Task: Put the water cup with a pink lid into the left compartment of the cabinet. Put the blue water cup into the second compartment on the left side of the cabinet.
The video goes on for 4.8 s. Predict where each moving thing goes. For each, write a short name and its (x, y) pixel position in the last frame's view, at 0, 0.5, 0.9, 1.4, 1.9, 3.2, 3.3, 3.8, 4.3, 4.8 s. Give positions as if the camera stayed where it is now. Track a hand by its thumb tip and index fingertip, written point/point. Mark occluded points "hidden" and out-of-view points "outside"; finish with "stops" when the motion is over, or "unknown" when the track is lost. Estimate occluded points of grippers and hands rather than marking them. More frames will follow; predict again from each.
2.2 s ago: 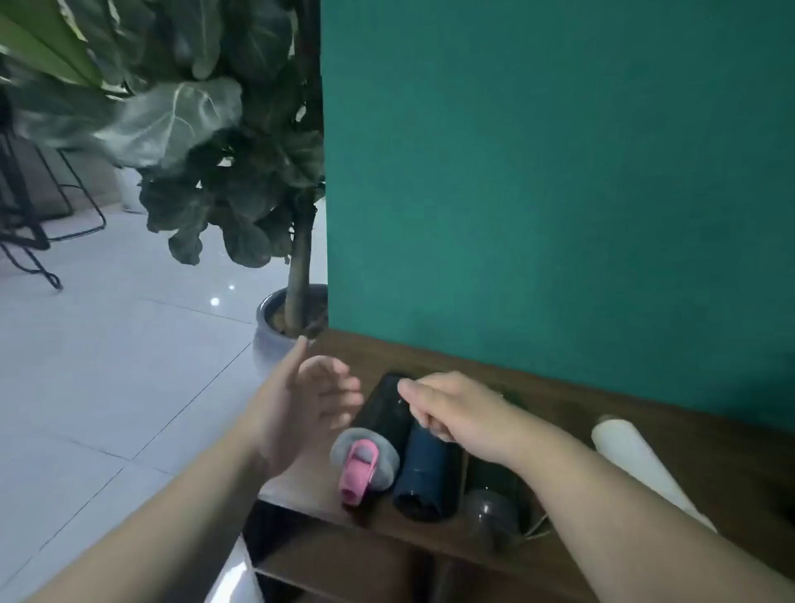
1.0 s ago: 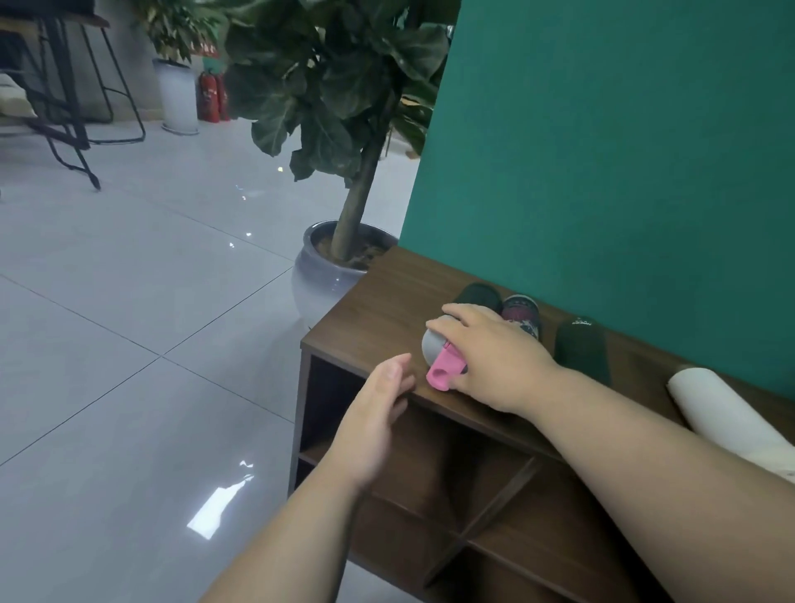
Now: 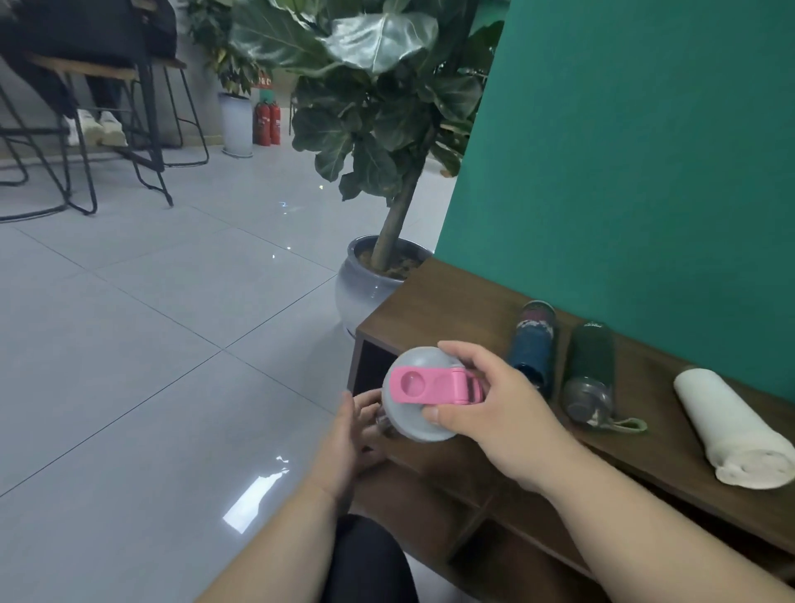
shaker bottle with pink lid: (422, 395) (402, 412) (395, 395) (393, 394) (391, 389) (392, 399) stops
blue tumbler: (534, 348) (534, 348) (534, 348) (534, 348) (534, 348) (522, 354) (510, 352) (491, 433) (472, 442) (469, 432)
left hand: (355, 381)/(391, 393) (380, 396)/(402, 415) (377, 383)/(396, 388) (375, 381)/(394, 388) (377, 376)/(386, 385) (443, 369)/(473, 375) (433, 367)/(465, 371) (456, 426)/(468, 445) (451, 430)/(462, 444) (455, 415)/(460, 429)
right hand: (424, 415)/(435, 346) (404, 407)/(419, 387) (394, 391)/(404, 378) (393, 387)/(404, 375) (388, 388)/(400, 376) (529, 386)/(501, 349) (512, 379)/(495, 332) (476, 454)/(496, 402) (457, 440)/(488, 419) (459, 423)/(483, 413)

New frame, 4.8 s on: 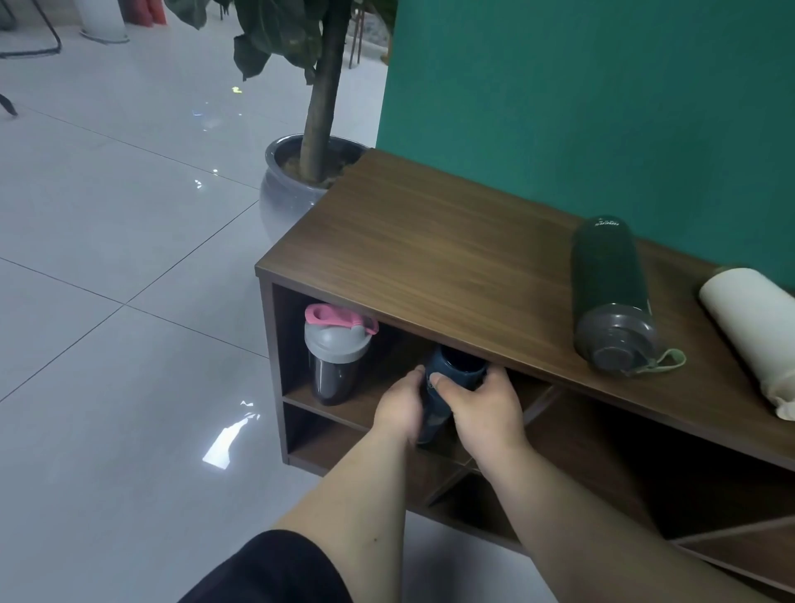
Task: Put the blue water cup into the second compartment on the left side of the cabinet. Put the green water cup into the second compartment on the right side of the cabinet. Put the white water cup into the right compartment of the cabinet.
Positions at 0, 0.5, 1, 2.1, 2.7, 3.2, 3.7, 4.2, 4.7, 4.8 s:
green bottle with strap: (611, 295) (611, 295) (611, 295) outside (603, 447) (575, 432) (572, 431) (574, 434) stops
left hand: (424, 366)/(431, 379) (445, 395)/(453, 414) (550, 454)/(561, 469) (653, 550)/(583, 499) (585, 430)/(544, 422) (551, 416)/(566, 432) (556, 406)/(547, 421) (551, 412)/(541, 430) (640, 474)/(667, 511) (643, 467)/(674, 507)
right hand: (431, 380)/(462, 359) (475, 467)/(467, 440) (618, 383)/(609, 283) outside (628, 436)/(620, 424) (598, 424)/(594, 413) (578, 432)/(589, 413) (576, 439)/(597, 406) outside outside

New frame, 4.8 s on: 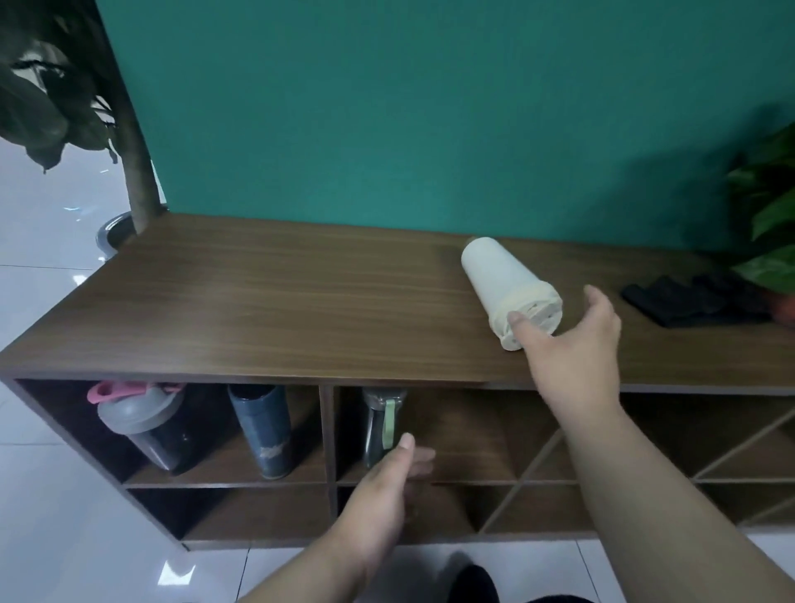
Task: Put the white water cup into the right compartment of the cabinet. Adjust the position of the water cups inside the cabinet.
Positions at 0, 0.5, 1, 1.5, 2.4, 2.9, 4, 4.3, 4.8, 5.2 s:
white lidded cup: (511, 291) (527, 322) (527, 478) (483, 430) (481, 433) (483, 433) (495, 438) stops
left hand: (404, 431)/(441, 454) (398, 435)/(430, 448) (436, 459)/(438, 449) (443, 410)/(453, 409) (454, 399)/(468, 397) (459, 402)/(481, 391) (367, 395)/(369, 390) (354, 392)/(388, 395) (364, 395)/(391, 391) (322, 450)/(332, 450)
right hand: (513, 316)/(589, 287) (512, 348)/(587, 297) (504, 485)/(557, 421) (471, 411)/(497, 397) (481, 427)/(496, 387) (509, 445)/(496, 391) (398, 440)/(386, 395) (393, 440)/(383, 400) (394, 446)/(385, 392) (340, 523)/(331, 503)

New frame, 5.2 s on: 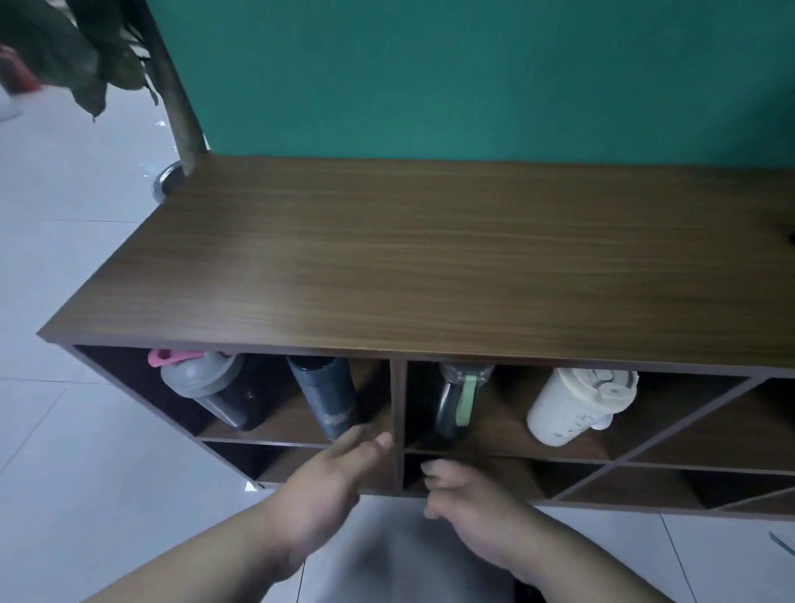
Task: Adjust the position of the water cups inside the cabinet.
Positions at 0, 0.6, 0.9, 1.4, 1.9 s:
left hand: (396, 435)/(406, 432) (122, 384)/(130, 365) (120, 345)/(175, 356) (124, 379)/(159, 359) (106, 389)/(155, 369)
right hand: (418, 512)/(403, 482) (194, 413)/(238, 356) (176, 392)/(206, 356) (201, 399)/(197, 368) (200, 402)/(198, 365)

